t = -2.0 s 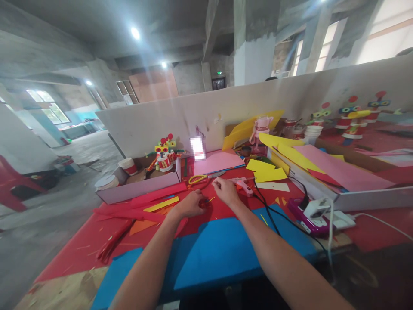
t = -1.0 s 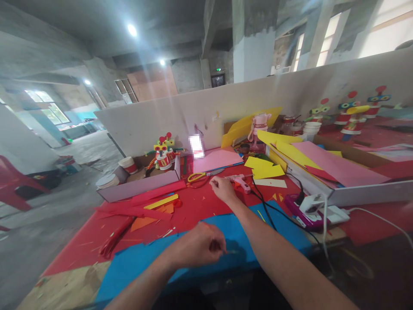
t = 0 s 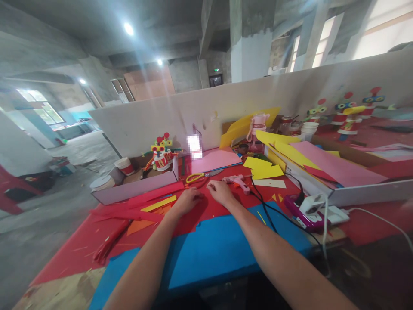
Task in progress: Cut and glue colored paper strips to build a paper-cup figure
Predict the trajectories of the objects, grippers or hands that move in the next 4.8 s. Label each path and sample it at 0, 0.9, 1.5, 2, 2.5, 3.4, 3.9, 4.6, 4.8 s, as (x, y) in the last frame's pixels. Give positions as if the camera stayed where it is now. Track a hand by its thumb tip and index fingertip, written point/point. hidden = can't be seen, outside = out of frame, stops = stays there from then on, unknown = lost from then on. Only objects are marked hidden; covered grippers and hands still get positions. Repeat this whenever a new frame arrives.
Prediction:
right hand: (210, 187)/(208, 190) (206, 193)/(202, 195) (208, 195)/(204, 196) (208, 195)/(205, 195) (208, 195)/(205, 197) (208, 196)/(205, 197) (207, 196)/(205, 196) (208, 195)/(207, 197) (208, 191)/(207, 194)

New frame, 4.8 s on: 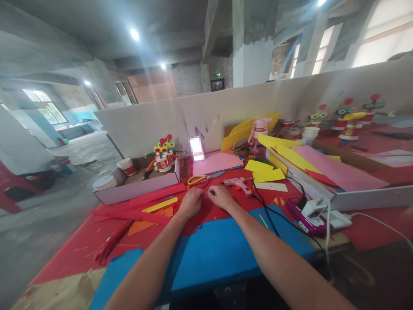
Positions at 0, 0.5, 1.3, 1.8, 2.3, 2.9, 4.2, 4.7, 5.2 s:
left hand: (200, 197)/(205, 200) (199, 194)/(200, 197) (198, 199)/(200, 204) (199, 200)/(200, 206) (199, 202)/(200, 206) (202, 195)/(202, 198) (206, 200)/(208, 200) stops

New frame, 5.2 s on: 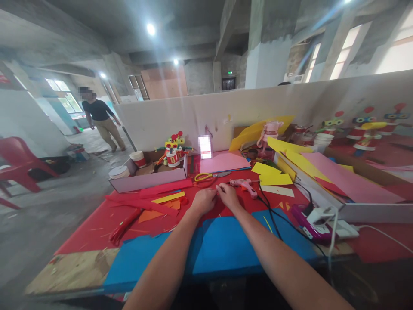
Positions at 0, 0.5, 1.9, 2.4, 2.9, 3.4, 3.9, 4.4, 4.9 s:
bunch of long red paper strips: (148, 197) (149, 193) (148, 199) (152, 188) (146, 197) (145, 194) (142, 197) (144, 198) (132, 201)
left hand: (214, 198)/(216, 198) (175, 178)/(176, 179) (208, 196)/(210, 196) (170, 182)/(174, 180) (167, 194)/(171, 194) (165, 179)/(165, 179) (183, 186)/(185, 184) (182, 199)/(182, 201) (166, 175)/(167, 174)
right hand: (218, 186)/(219, 193) (220, 183)/(221, 189) (224, 177)/(220, 186) (223, 185)/(223, 187) (221, 189)/(221, 195) stops

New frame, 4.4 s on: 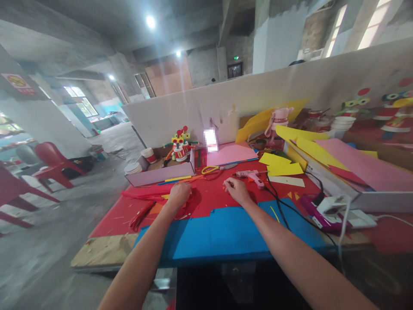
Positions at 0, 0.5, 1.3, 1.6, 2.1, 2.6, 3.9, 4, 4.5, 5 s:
long yellow paper strip: (174, 195) (174, 195) (174, 195) (174, 195) (174, 195) (174, 195) (193, 175) (204, 179) (217, 183) (216, 184)
bunch of long red paper strips: (155, 191) (145, 194) (149, 194) stops
left hand: (189, 191)/(189, 193) (173, 170)/(174, 168) (205, 175)/(208, 175) (197, 179)/(196, 178) (203, 175)/(205, 173) unknown
right hand: (225, 182)/(225, 187) (225, 182)/(225, 188) (225, 182)/(225, 188) (224, 183)/(223, 188) (224, 184)/(223, 189) (224, 184)/(223, 189) (214, 176)/(213, 179) (213, 177)/(210, 177) (213, 177)/(212, 177) (213, 177)/(212, 181)

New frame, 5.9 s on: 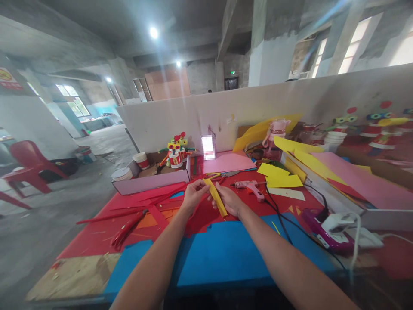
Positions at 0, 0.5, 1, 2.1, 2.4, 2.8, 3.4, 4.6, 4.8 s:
yellow paper strip: (175, 187) (175, 187) (175, 187) (175, 187) (175, 187) (175, 187) (175, 187) (223, 190) (222, 191)
orange paper strip: hidden hidden hidden (190, 189) (190, 189) (190, 189) (190, 189) (201, 188) (199, 188)
left hand: (211, 186)/(207, 189) (208, 183)/(209, 192) (204, 182)/(203, 190) (183, 186)/(185, 187) (180, 174)/(180, 174) (167, 197)/(168, 196) unknown
right hand: (214, 182)/(209, 193) (210, 189)/(209, 195) (208, 193)/(209, 201) (211, 193)/(211, 196) (214, 191)/(213, 194) (213, 192)/(213, 195) (212, 192)/(213, 195) (215, 183)/(212, 188) (213, 188)/(210, 192)

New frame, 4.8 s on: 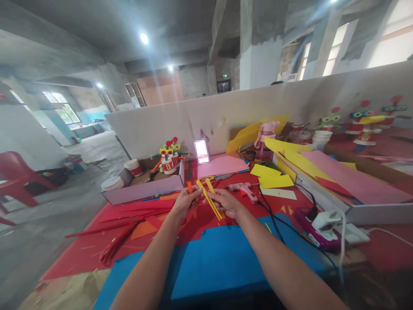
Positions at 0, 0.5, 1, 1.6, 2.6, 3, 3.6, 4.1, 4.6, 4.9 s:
long yellow paper strip: (210, 201) (210, 199) (212, 197) (216, 194) (205, 200) (208, 200) (205, 197) (199, 193) (158, 192) (168, 189)
yellow paper strip: (215, 195) (217, 192) (219, 194) (224, 193) (216, 198) (215, 197) (216, 197) (211, 197) (173, 189) (179, 190)
orange paper strip: (191, 195) (191, 196) (181, 189) (163, 201) (163, 201) (163, 201) (163, 201) (163, 201) hidden hidden
left hand: (203, 189)/(200, 194) (205, 190)/(199, 195) (195, 184)/(193, 189) (197, 200)/(198, 202) (208, 191)/(205, 197) (204, 190)/(201, 194) (204, 190)/(204, 194) (208, 192)/(204, 194) (166, 182)/(163, 187) (174, 187)/(173, 190)
right hand: (206, 194)/(203, 197) (206, 194)/(208, 194) (206, 192)/(208, 194) (213, 189)/(214, 189) (204, 198)/(208, 200) (204, 201)/(206, 205) (204, 200)/(206, 205) (204, 205)/(205, 208) (205, 200)/(206, 203) (207, 200)/(207, 203)

